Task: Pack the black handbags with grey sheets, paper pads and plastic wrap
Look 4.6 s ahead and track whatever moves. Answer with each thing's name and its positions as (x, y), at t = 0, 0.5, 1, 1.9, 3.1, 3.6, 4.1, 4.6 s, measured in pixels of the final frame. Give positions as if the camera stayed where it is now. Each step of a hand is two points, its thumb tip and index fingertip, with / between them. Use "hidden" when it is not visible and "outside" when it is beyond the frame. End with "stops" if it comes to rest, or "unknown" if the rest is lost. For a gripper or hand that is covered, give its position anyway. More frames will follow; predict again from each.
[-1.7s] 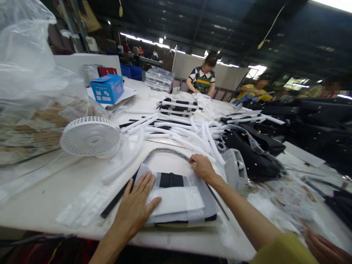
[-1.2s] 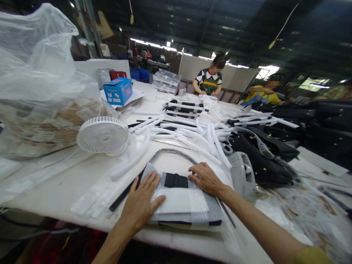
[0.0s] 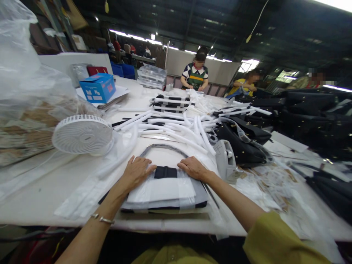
black handbag wrapped in grey sheet and white pad: (164, 189) (162, 190) (163, 190) (165, 194) (165, 191) (164, 192) (160, 190) (164, 172)
left hand: (154, 166)/(152, 164) (182, 216)/(177, 179) (178, 212)/(181, 181) (172, 202)/(170, 179) (130, 175)/(128, 170) (148, 187)/(150, 178) (169, 220)/(170, 180) (175, 185)/(174, 166)
right hand: (179, 164)/(180, 169) (192, 218)/(185, 177) (189, 215)/(187, 174) (191, 193)/(192, 188) (193, 187)/(190, 186) (191, 189)/(189, 190) (178, 223)/(178, 184) (182, 181)/(177, 169)

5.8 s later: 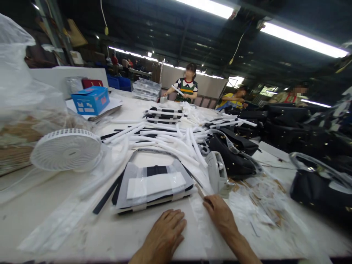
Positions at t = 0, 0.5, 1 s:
right hand: (207, 201)/(204, 201) (209, 201)/(206, 203) (214, 202)/(208, 201)

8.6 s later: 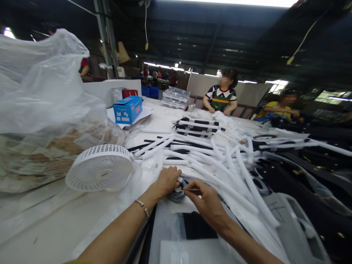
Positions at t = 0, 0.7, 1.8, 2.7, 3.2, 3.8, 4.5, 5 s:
brown paper strip: (184, 184) (182, 184) (176, 182) (172, 194) (167, 189) (160, 183) (164, 175) (164, 183)
coiled black strap in plastic wrap: (177, 192) (170, 196) (171, 193) (168, 195) (168, 196) (168, 194) (168, 198) (167, 204)
left hand: (177, 182)/(179, 177) (158, 184)/(163, 178) (163, 187)/(165, 182) (160, 186)/(164, 181) (160, 186)/(164, 182) (159, 174)/(159, 179) (168, 178)/(166, 182) (165, 181)/(161, 188)
right hand: (186, 191)/(186, 193) (182, 190)/(185, 189) (178, 184)/(178, 183) (175, 195)/(173, 197) (170, 192)/(171, 198) (170, 185)/(167, 190) (169, 188)/(164, 190) (166, 192)/(168, 187)

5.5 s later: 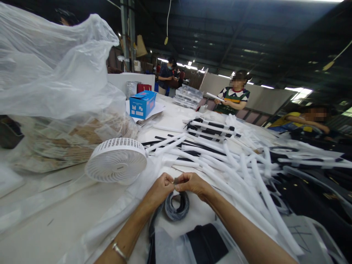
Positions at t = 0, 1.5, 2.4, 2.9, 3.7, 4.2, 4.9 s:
brown paper strip: (176, 181) (176, 189) (177, 192) (179, 194) (177, 189) (176, 191) (181, 197)
coiled black strap in plastic wrap: (177, 204) (177, 209) (177, 208) (179, 207) (179, 203) (177, 205) (180, 216)
left hand: (175, 186)/(172, 182) (176, 194)/(175, 187) (175, 192)/(173, 187) (178, 195)/(177, 188) (178, 182)/(175, 185) (178, 189)/(174, 187) (182, 197)/(180, 193)
right hand: (176, 190)/(177, 183) (179, 190)/(178, 189) (179, 198)/(177, 190) (179, 197)/(180, 191) (180, 192)/(177, 189) (178, 192)/(176, 195) (182, 204)/(185, 195)

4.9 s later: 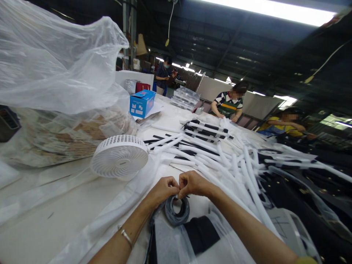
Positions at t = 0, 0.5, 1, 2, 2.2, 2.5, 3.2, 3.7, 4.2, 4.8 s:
brown paper strip: (178, 192) (208, 183) outside hidden hidden hidden hidden hidden hidden hidden
coiled black strap in plastic wrap: (177, 209) (176, 204) (176, 198) (176, 198) (175, 198) (175, 200) (176, 201) (177, 203) (176, 201) (178, 190)
left hand: (179, 192)/(178, 188) (177, 188)/(176, 183) (180, 184)/(175, 179) (180, 183)/(175, 178) (179, 184)/(175, 179) (178, 184)/(175, 179) (179, 182)/(175, 179) (179, 186)/(177, 178) (175, 186)/(176, 165) (170, 171)/(167, 163)
right hand: (179, 199)/(182, 190) (214, 187)/(213, 185) outside outside unknown

